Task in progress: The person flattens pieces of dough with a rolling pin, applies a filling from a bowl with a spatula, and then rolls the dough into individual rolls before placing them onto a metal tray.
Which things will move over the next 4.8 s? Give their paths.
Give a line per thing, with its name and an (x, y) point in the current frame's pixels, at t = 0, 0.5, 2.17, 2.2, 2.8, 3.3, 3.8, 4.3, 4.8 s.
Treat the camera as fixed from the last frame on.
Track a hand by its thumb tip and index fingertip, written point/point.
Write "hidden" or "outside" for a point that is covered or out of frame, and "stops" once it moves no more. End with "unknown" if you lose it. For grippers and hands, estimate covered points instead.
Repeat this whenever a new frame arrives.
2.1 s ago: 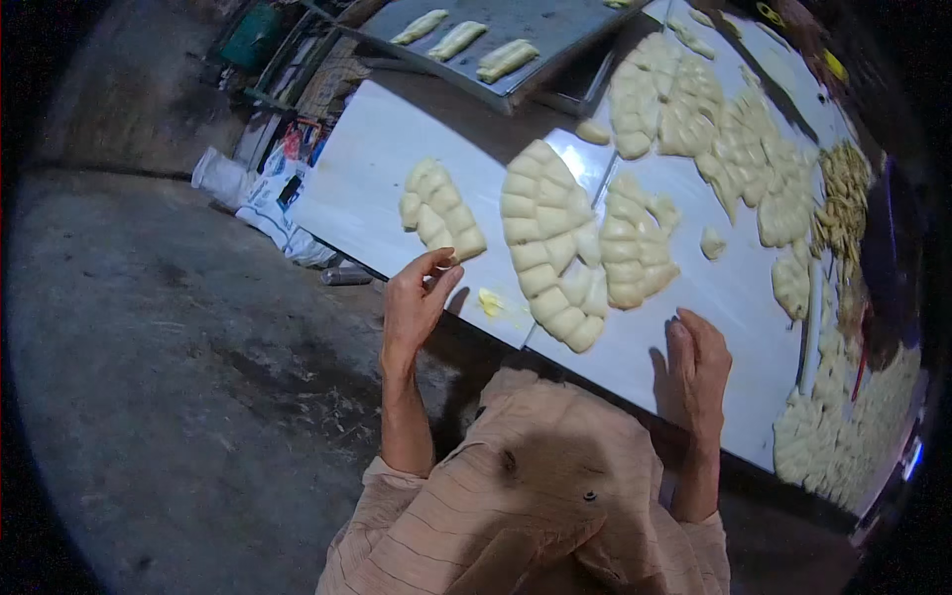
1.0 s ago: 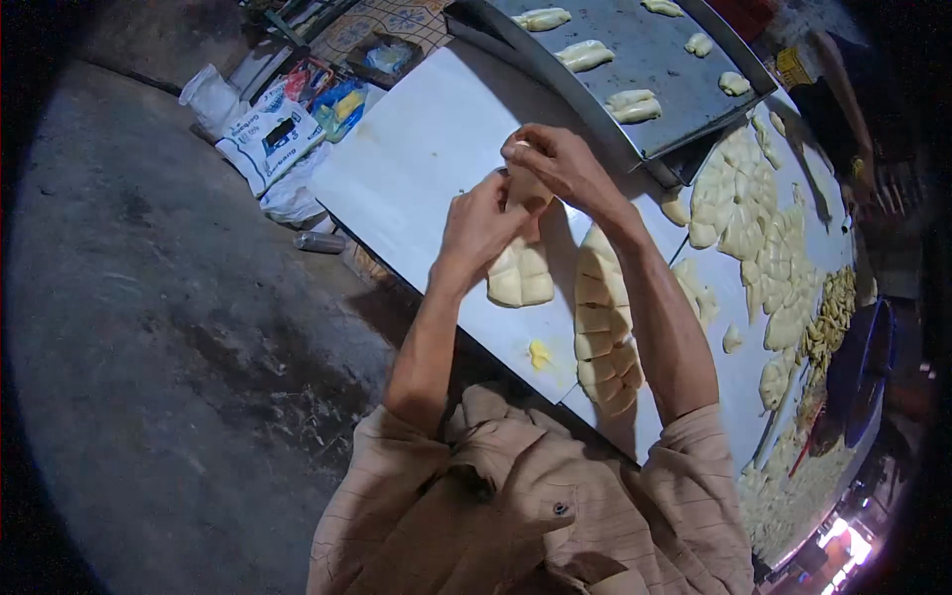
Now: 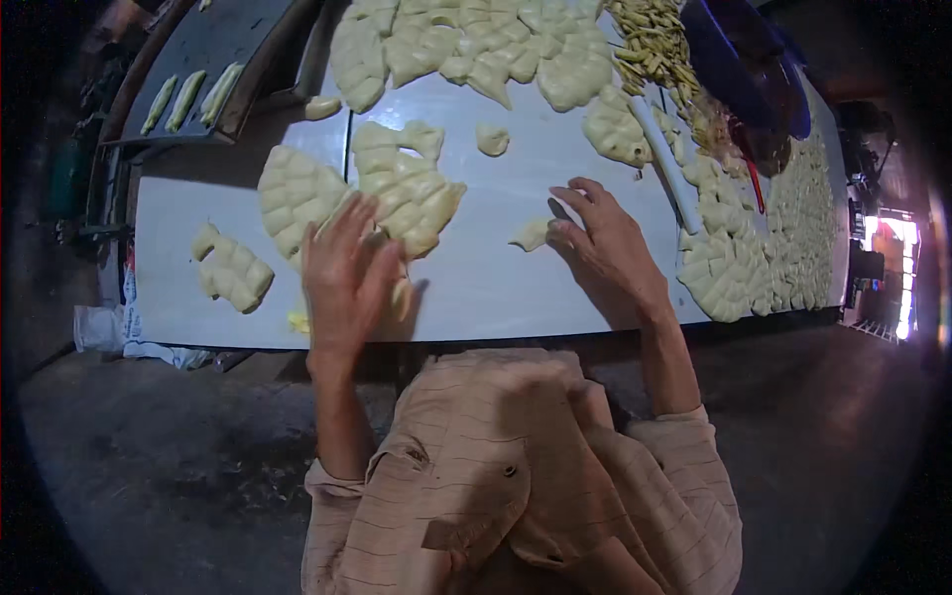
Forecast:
white rolling pin: (665, 164) (665, 164) (545, 214) (547, 215) (547, 262) (534, 177) (575, 133) (586, 151) (586, 151)
left hand: (392, 244)/(369, 200) (538, 294)/(521, 228) (536, 189)/(531, 133) (535, 191)/(530, 137) (529, 278)/(507, 224) (506, 127)/(486, 87) (519, 215)/(500, 165) (531, 230)/(509, 177) (536, 325)/(521, 267)
right hand: (563, 221)/(562, 191) (548, 293)/(544, 235) (566, 223)/(565, 187) (564, 223)/(563, 184) (573, 273)/(563, 236) (548, 132)/(558, 95) (592, 162)/(600, 136) (543, 314)/(542, 249) (553, 328)/(544, 273)

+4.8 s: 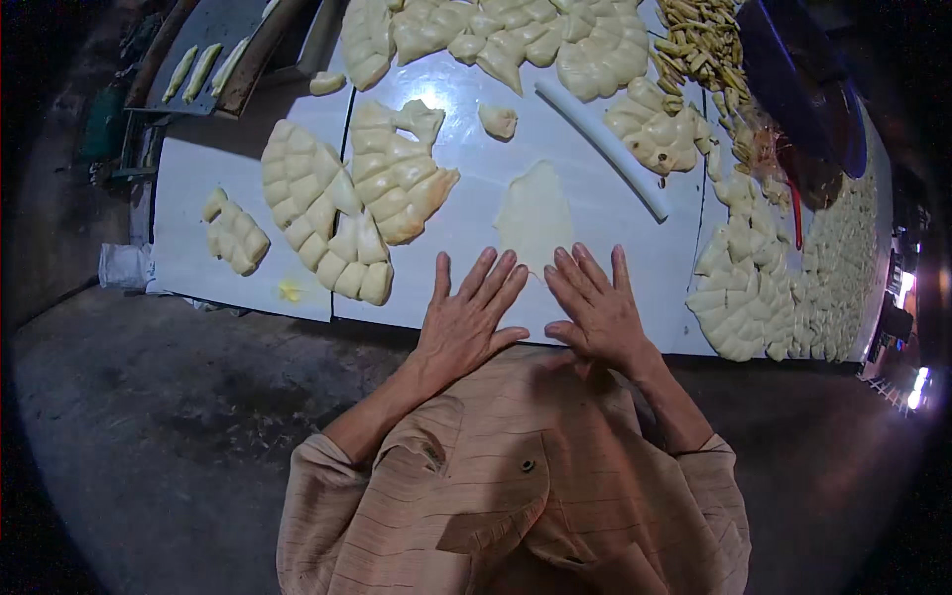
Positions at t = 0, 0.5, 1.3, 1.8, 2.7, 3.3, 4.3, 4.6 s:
red spatula: (794, 205) (794, 205) (794, 205) (794, 205) (794, 205) (796, 202) (800, 111) (803, 113)
small dough scrap: (419, 120) (419, 120) (486, 77) (504, 118) (412, 78) stops
left hand: (525, 326)/(519, 263) (553, 240)/(529, 173) (440, 158)/(403, 115) (468, 150)/(425, 93) (546, 232)/(534, 160) unknown
right hand: (543, 332)/(544, 272) (546, 209)/(553, 173) (497, 88)/(495, 67) (500, 132)/(512, 104) (545, 244)/(563, 186) (793, 213)/(799, 203) (804, 115)/(803, 108) (811, 120)/(810, 127)

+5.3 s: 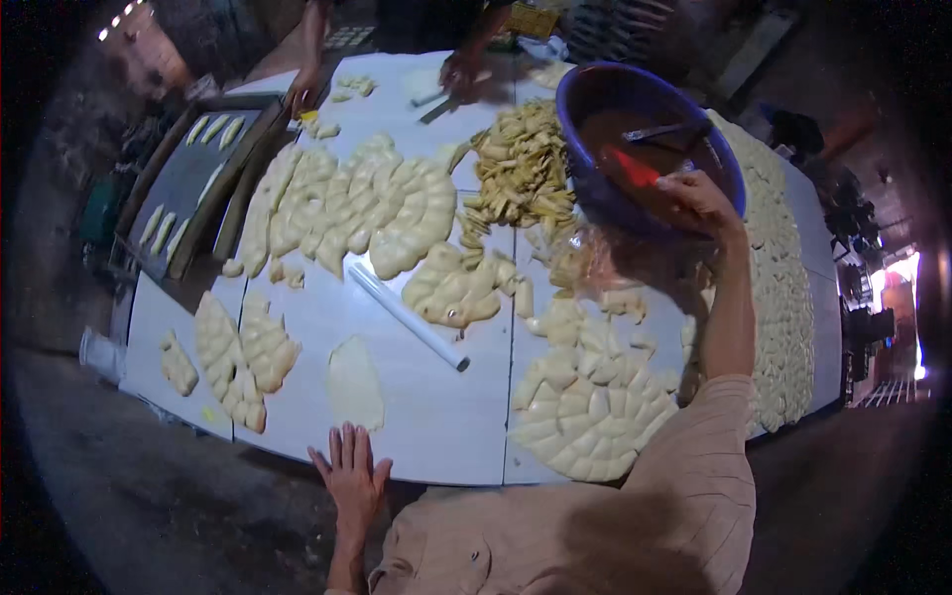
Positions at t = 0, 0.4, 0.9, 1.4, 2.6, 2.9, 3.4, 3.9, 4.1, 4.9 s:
red spatula: (644, 174) (501, 298) (379, 386) (383, 383) (636, 292) (634, 295) (629, 302) (625, 309) stops
yellow banana slice: hidden hidden hidden hidden hidden hidden hidden (410, 375) (360, 396) (360, 396)
left hand: (389, 456)/(358, 426) (397, 448)/(357, 413) (415, 433)/(378, 386) (397, 433)/(370, 389) (386, 449)/(375, 423) (378, 452)/(372, 429) (377, 449)/(374, 426) (367, 437)/(357, 413) (359, 426)/(353, 412) (348, 416)/(345, 408)
right hand: (658, 180)/(656, 189) (533, 293)/(535, 291) (418, 392)/(420, 381) (416, 390)/(422, 378) (645, 314)/(654, 312) (578, 230)/(588, 213) (565, 206)/(573, 197) (416, 383)/(427, 375) (375, 404)/(375, 391) (389, 383)/(392, 373)

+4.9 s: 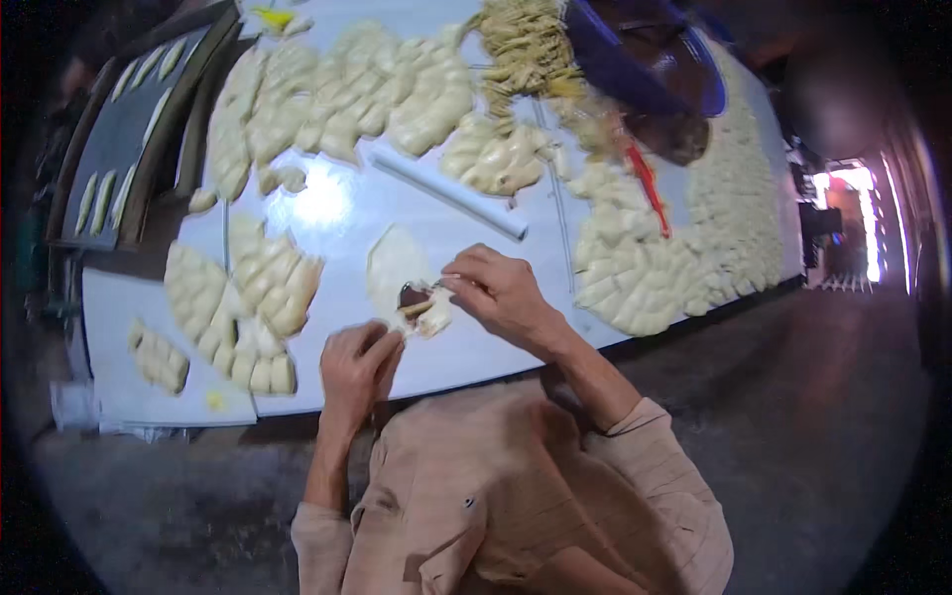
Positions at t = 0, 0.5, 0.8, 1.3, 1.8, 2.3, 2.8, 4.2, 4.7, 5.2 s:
left hand: (398, 343)/(395, 333) (396, 349)/(397, 334) (400, 352)/(396, 337) (403, 345)/(400, 332) (402, 350)/(399, 336) (408, 341)/(404, 329) (408, 341)/(407, 326) (414, 290)/(403, 282) (412, 302)/(406, 283) (391, 296)/(386, 276)
right hand: (452, 284)/(450, 273) (571, 132)/(574, 122) (570, 128)/(578, 127) (567, 130)/(569, 130) (546, 129)/(550, 124) (441, 280)/(438, 273) (443, 300)/(432, 286) (435, 295)/(438, 283) (436, 290)/(439, 273) (444, 281)/(439, 259)

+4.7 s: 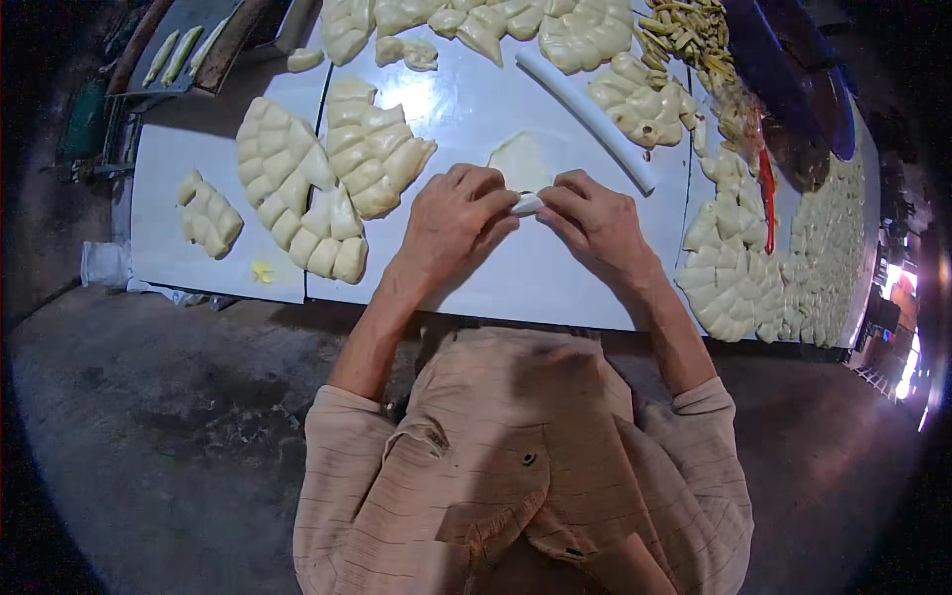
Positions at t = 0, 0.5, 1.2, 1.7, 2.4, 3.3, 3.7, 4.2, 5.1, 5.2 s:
dough piece for filled roll: (524, 189) (520, 180) (520, 173) (519, 155) (518, 134) (528, 141) (518, 108) hidden hidden hidden
left hand: (512, 218)/(510, 197) (491, 206)/(492, 183) (532, 211)/(512, 138) (486, 175)/(493, 145) (490, 152)/(500, 124) (503, 153)/(507, 131) (487, 116)/(493, 101) (394, 57)/(381, 37) (419, 93)/(401, 21) (423, 90)/(419, 36)
right hand: (541, 213)/(548, 197) (552, 206)/(552, 182) (525, 189)/(531, 135) (546, 180)/(549, 153) (548, 152)/(538, 126) (552, 156)/(549, 126) (541, 127)/(543, 107) (440, 68)/(454, 45) (404, 58)/(416, 64) (392, 56)/(410, 61)

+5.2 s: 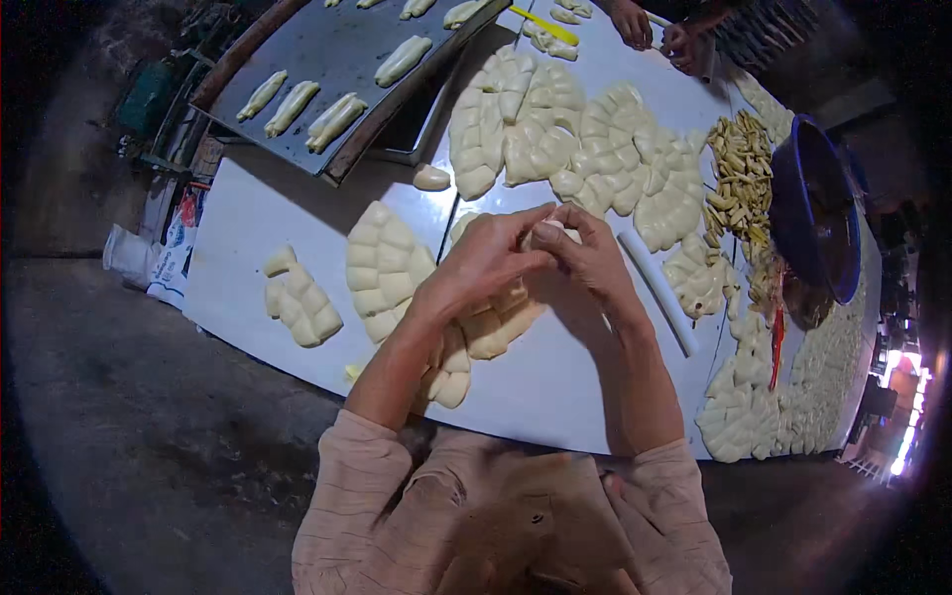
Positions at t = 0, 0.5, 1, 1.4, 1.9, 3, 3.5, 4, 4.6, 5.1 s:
small dough scrap: hidden hidden (530, 223) (506, 212) stops
small dough lump: (547, 234) (551, 246) (611, 317) (566, 370) (496, 369) (591, 386) (606, 377) stops
left hand: (548, 259)/(548, 198) (542, 264)/(554, 204) (516, 218)/(534, 182) (559, 359)/(556, 297) (500, 357)/(496, 339) (589, 381)/(587, 344) (576, 403)/(593, 369) (593, 416)/(590, 353) (590, 426)/(590, 372) (575, 419)/(564, 370)
right hand: (536, 225)/(541, 226) (547, 252)/(546, 234) (605, 314)/(597, 301) (579, 364)/(574, 338) (603, 390)/(647, 355) (613, 383)/(615, 355) (604, 391)/(618, 348) (583, 429)/(606, 370) (611, 393)/(627, 346) (676, 341)/(690, 320)

